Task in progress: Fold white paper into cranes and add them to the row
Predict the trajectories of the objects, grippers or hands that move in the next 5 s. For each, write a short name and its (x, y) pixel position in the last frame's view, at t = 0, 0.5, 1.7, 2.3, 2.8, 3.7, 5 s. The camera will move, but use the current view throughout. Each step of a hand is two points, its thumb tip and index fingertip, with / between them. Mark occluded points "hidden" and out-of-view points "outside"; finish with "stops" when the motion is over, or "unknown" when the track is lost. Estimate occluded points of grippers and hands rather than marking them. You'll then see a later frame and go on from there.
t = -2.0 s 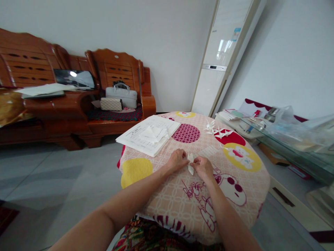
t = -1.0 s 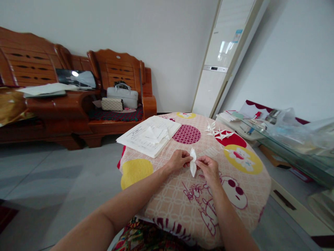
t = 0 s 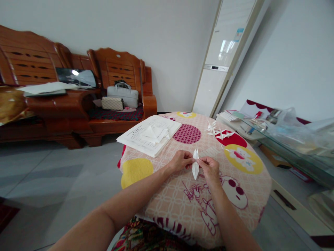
white folded paper crane: (196, 163) (194, 161) (196, 162) (192, 153) (193, 163) (191, 169) (192, 161)
left hand: (197, 161)/(192, 165) (196, 158)/(191, 163) (197, 162)/(192, 166) (197, 157)/(191, 161) (193, 159)/(191, 164) (186, 166)/(191, 168) (190, 168)/(189, 169)
right hand: (197, 159)/(198, 162) (199, 157)/(198, 159) (197, 160)/(197, 163) (196, 159)/(193, 162) (195, 160)/(194, 164) (196, 168)/(191, 168) (194, 168)/(190, 170)

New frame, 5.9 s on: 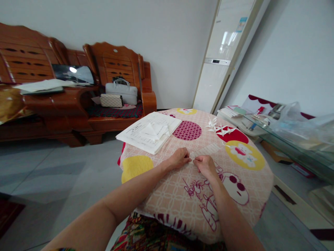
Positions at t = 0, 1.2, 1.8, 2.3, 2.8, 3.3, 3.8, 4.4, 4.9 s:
white folded paper crane: (192, 158) (192, 157) (195, 156) (197, 152) (197, 152) (196, 152) (195, 152) (192, 152) (191, 155)
left hand: (189, 160)/(187, 161) (189, 160)/(187, 158) (190, 160)/(189, 160) (195, 158)/(192, 153) (196, 157)/(194, 157) (195, 156)/(191, 157) (196, 158)/(193, 159) (195, 155)/(189, 159) (195, 152)/(191, 157)

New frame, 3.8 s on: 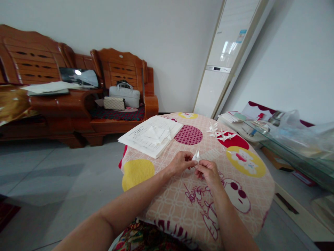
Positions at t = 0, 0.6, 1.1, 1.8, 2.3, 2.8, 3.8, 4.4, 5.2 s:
right hand: (195, 165)/(198, 171) (194, 164)/(195, 172) (194, 165)/(195, 172) (202, 160)/(201, 166) (202, 159)/(200, 166) (199, 159)/(197, 166) (200, 160)/(197, 163) (198, 161)/(196, 162) (197, 161)/(195, 162)

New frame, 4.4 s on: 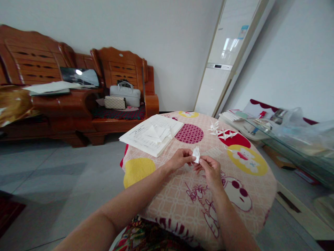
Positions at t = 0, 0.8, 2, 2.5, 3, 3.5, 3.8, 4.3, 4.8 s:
right hand: (199, 159)/(197, 161) (198, 160)/(196, 161) (199, 160)/(202, 153) (200, 159)/(199, 155) (199, 160)/(198, 155) (196, 160)/(197, 158) (196, 160)/(197, 159) (198, 160)/(198, 162) (197, 162)/(196, 162)

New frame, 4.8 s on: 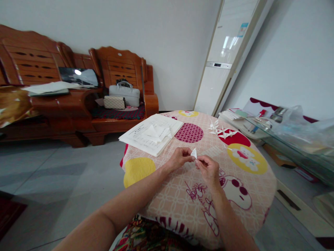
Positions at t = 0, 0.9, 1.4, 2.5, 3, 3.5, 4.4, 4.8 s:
left hand: (196, 159)/(193, 158) (196, 158)/(192, 160) (196, 157)/(192, 163) (196, 161)/(194, 166) stops

